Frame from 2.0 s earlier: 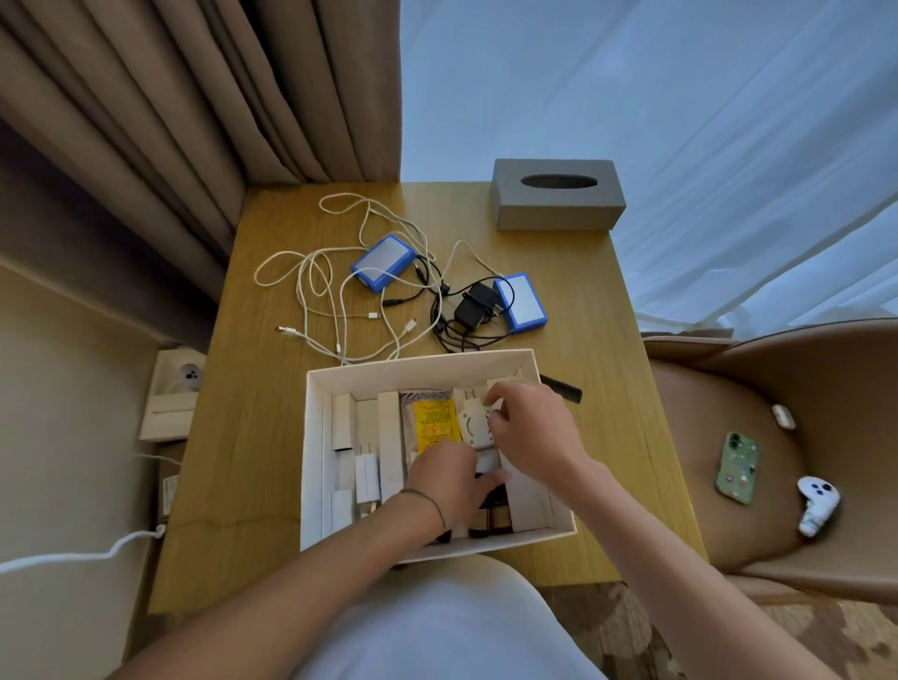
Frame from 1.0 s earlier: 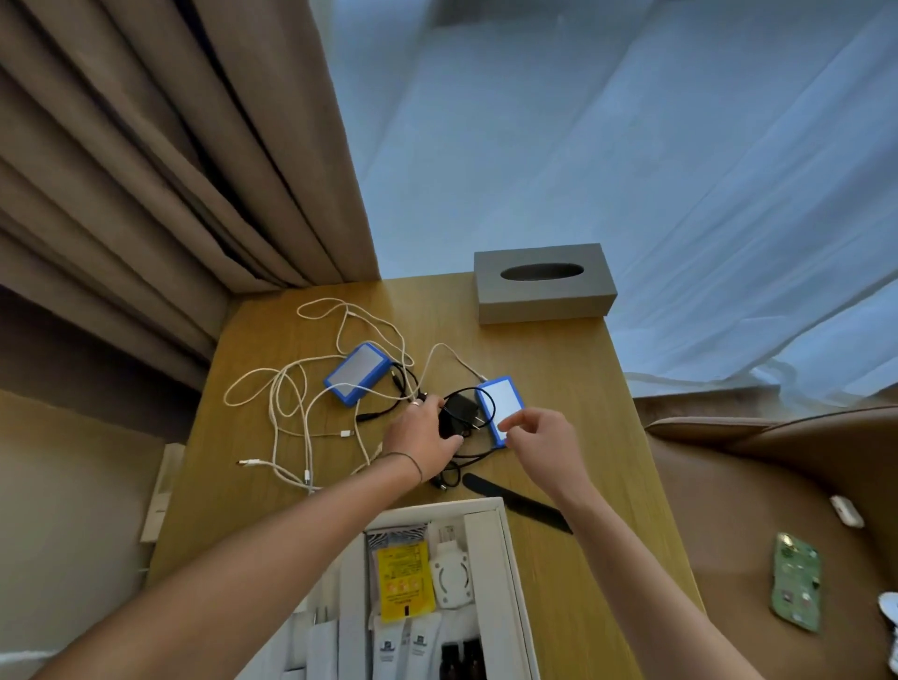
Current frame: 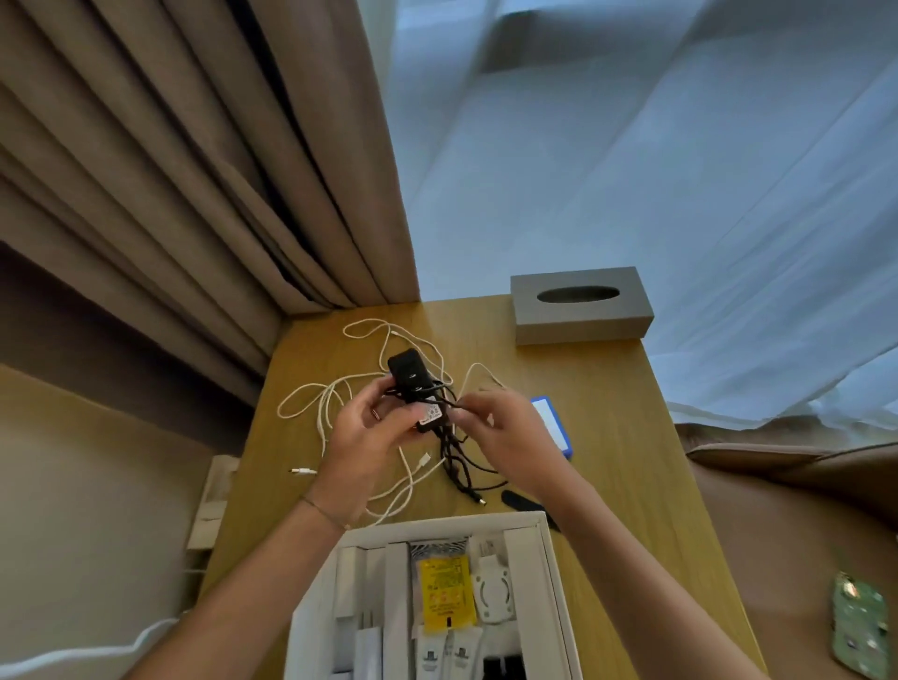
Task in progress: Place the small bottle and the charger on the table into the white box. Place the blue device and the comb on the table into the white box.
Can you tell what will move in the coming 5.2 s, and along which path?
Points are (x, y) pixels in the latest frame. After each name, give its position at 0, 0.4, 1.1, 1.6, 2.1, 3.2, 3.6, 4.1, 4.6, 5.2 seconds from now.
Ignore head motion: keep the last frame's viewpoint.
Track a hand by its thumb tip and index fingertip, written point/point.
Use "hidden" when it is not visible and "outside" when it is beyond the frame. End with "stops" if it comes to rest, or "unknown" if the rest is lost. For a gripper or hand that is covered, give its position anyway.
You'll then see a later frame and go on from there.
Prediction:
black charger with cord: (414, 384) (338, 413) (370, 566) (309, 530) (344, 605) (364, 585) (370, 572) (366, 580) stops
yellow sachet: (446, 592) (446, 592) (446, 592) (446, 592) (446, 592) (446, 592) (462, 579) (480, 564) (461, 571) (461, 571)
left hand: (422, 409)/(414, 377) (344, 430)/(338, 408) (339, 618)/(336, 536) (303, 548)/(307, 496) (309, 644)/(327, 561) (294, 579)/(298, 552) (291, 577)/(299, 555) (290, 578)/(295, 544) (373, 503)/(389, 494) (522, 443)/(540, 402)
right hand: (452, 411)/(444, 415) (426, 437)/(422, 450) (368, 480)/(379, 507) (342, 578)/(346, 619) (353, 554)/(365, 557) (361, 577)/(367, 574) (367, 558)/(380, 556) (376, 558)/(385, 578) (435, 472)/(425, 469) (575, 441)/(560, 434)

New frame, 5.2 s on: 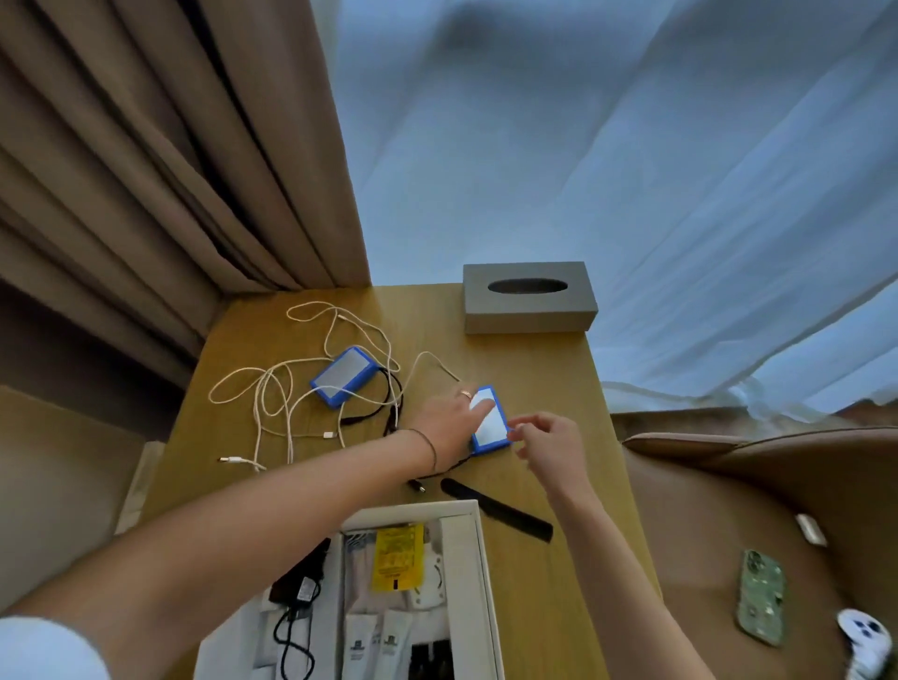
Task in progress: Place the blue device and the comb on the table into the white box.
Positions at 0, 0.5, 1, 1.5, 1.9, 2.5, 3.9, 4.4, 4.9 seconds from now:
blue battery pack: (487, 421) (492, 432) (471, 393) (362, 425) (346, 535) (395, 559) (423, 541) stops
left hand: (468, 434)/(487, 394) (471, 426)/(505, 413) (470, 422)/(466, 374) (388, 454)/(371, 405) (323, 529)/(360, 487) (380, 582)/(380, 555) (339, 552)/(359, 537) (311, 391)/(324, 392) (362, 386)/(341, 359)
right hand: (517, 432)/(503, 426) (531, 459)/(520, 450) (497, 424)/(490, 409) (379, 453)/(363, 473) (311, 641)/(281, 671) (423, 669)/(409, 665) (403, 559)/(400, 576) (386, 403)/(375, 397) (388, 389)/(375, 384)

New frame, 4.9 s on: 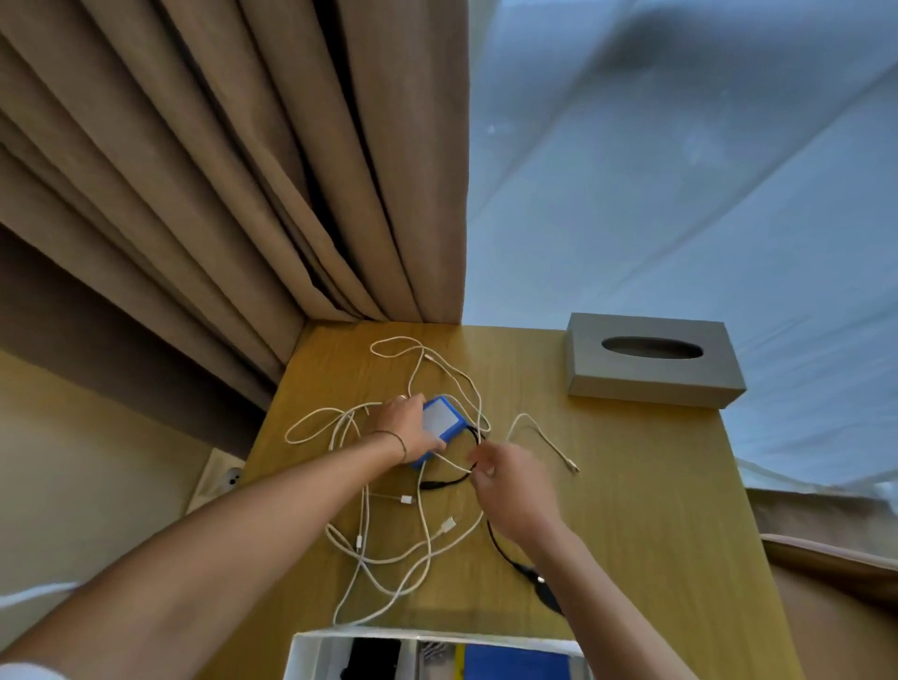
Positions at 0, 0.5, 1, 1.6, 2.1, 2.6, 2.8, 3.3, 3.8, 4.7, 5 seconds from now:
blue battery pack: (436, 425) (445, 419) (448, 503) outside outside outside outside outside outside outside outside
left hand: (447, 445)/(424, 408) (449, 455)/(438, 417) (429, 510)/(417, 498) (430, 630)/(479, 565) outside outside outside outside outside outside outside
right hand: (485, 466)/(468, 454) (485, 463)/(470, 461) (451, 477)/(442, 499) outside/(422, 670) outside outside outside outside outside/(492, 679) outside (656, 643)/(636, 622)

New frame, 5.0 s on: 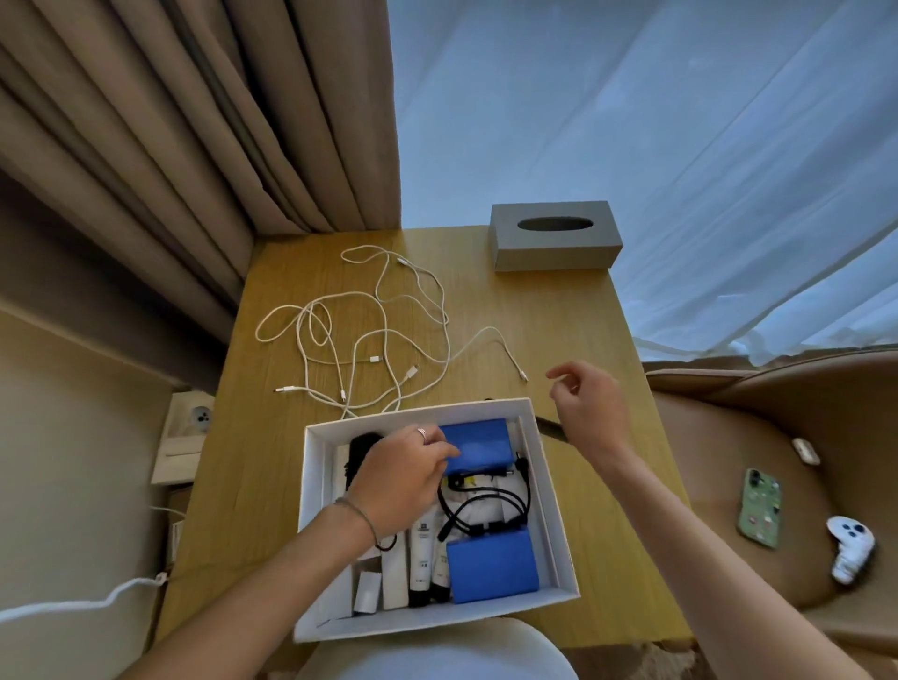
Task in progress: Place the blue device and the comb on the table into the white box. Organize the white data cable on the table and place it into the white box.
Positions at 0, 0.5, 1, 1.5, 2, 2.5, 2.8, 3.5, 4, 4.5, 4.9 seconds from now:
black comb: (550, 428) (532, 416) (547, 379) (443, 505) (409, 500) stops
long white data cable: (429, 331) (429, 331) (429, 331) (429, 331) (429, 331) (429, 331) (402, 331) (303, 271) (241, 309) (324, 319) (299, 303)
left hand: (442, 457)/(457, 449) (397, 408)/(411, 402) (369, 403)/(370, 427) (365, 405)/(368, 428) (353, 393)/(351, 425) (350, 359)/(351, 375) (365, 326)/(365, 360) (244, 220)/(266, 247) (81, 174)/(122, 198) (321, 343)/(330, 377) (206, 255)/(281, 275)
right hand: (557, 380)/(545, 372) (540, 424)/(551, 414) (561, 398)/(561, 398) (444, 505)/(453, 511) (439, 484)/(450, 510) (408, 359)/(401, 372) (417, 351)/(407, 358) (285, 329)/(315, 263) (259, 367)/(264, 403) (317, 273)/(327, 310) (288, 330)/(287, 370)

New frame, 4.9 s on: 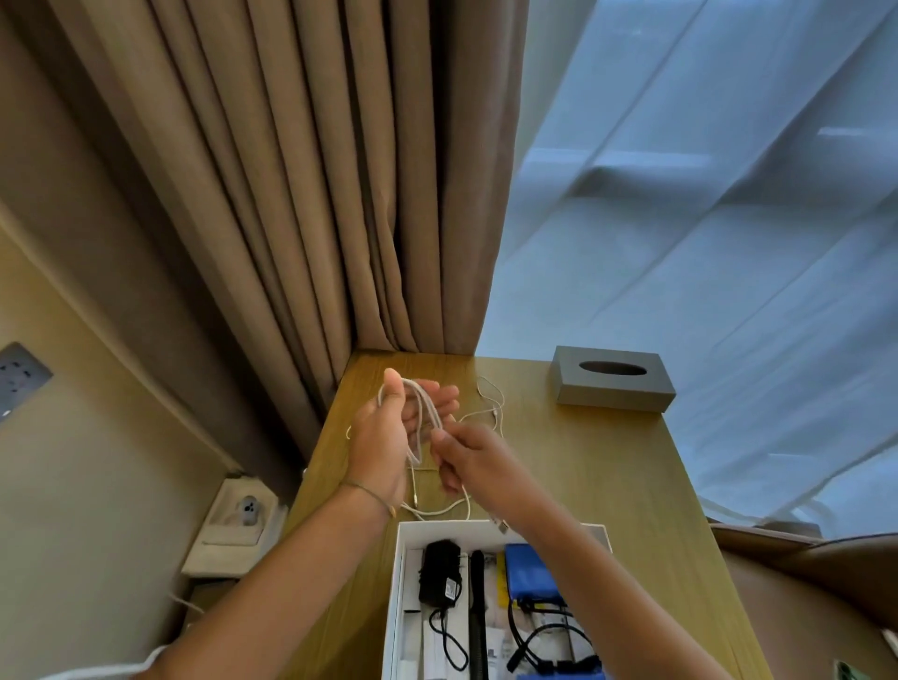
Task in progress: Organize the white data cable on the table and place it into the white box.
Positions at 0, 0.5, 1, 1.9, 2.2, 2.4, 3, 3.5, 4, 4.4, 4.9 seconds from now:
long white data cable: (421, 412) (437, 437) (445, 484) (391, 415) (447, 449) (447, 500) (411, 452) (464, 502) (431, 471) (410, 449) (457, 508)
left hand: (391, 371)/(434, 391) (453, 430)/(433, 445) (470, 496)/(450, 514) (392, 384)/(414, 371) (459, 440)/(468, 453) (488, 444)/(515, 490) (398, 398)/(428, 415) (481, 459)/(479, 526) (436, 428)/(474, 444) (380, 378)/(413, 410) (463, 470)/(471, 529)
right hand: (431, 434)/(431, 466) (436, 471)/(443, 508) (465, 477)/(470, 499) (437, 497)/(427, 532) (471, 459)/(468, 485) (477, 439)/(500, 450) (435, 527)/(438, 566) (477, 485)/(481, 498) (491, 474)/(488, 474) (461, 516)/(444, 550) (512, 455)/(514, 488)

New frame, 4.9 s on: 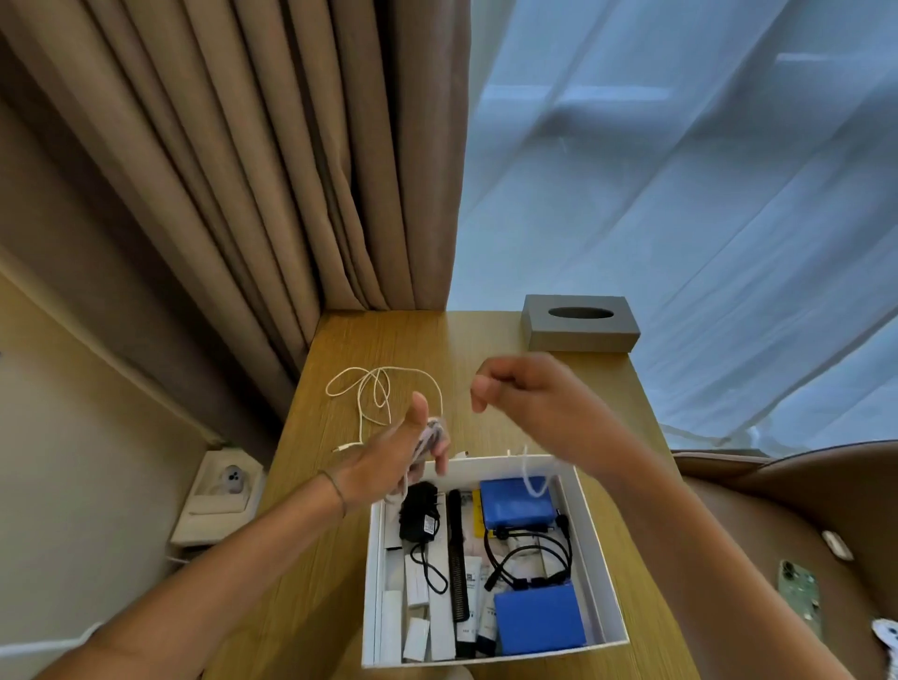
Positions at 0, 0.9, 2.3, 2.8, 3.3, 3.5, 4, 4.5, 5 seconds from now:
long white data cable: (425, 443) (382, 409) (418, 462) (415, 484) (424, 507) (436, 531) (468, 550) (542, 511) (526, 548)
left hand: (423, 400)/(438, 461) (352, 341)/(387, 367) (414, 410)/(422, 467) (422, 448)/(449, 465) (429, 470)/(464, 488) (441, 502)/(471, 515) (466, 499)/(492, 535) (415, 535)/(427, 538) (421, 548)/(433, 549)
right hand: (470, 383)/(472, 412) (410, 482)/(399, 508) (431, 458)/(434, 485) (461, 456)/(464, 479) (437, 511)/(418, 539) (432, 565)/(426, 572) (466, 543)/(461, 533) (551, 495)/(552, 488) (536, 515)/(545, 532)

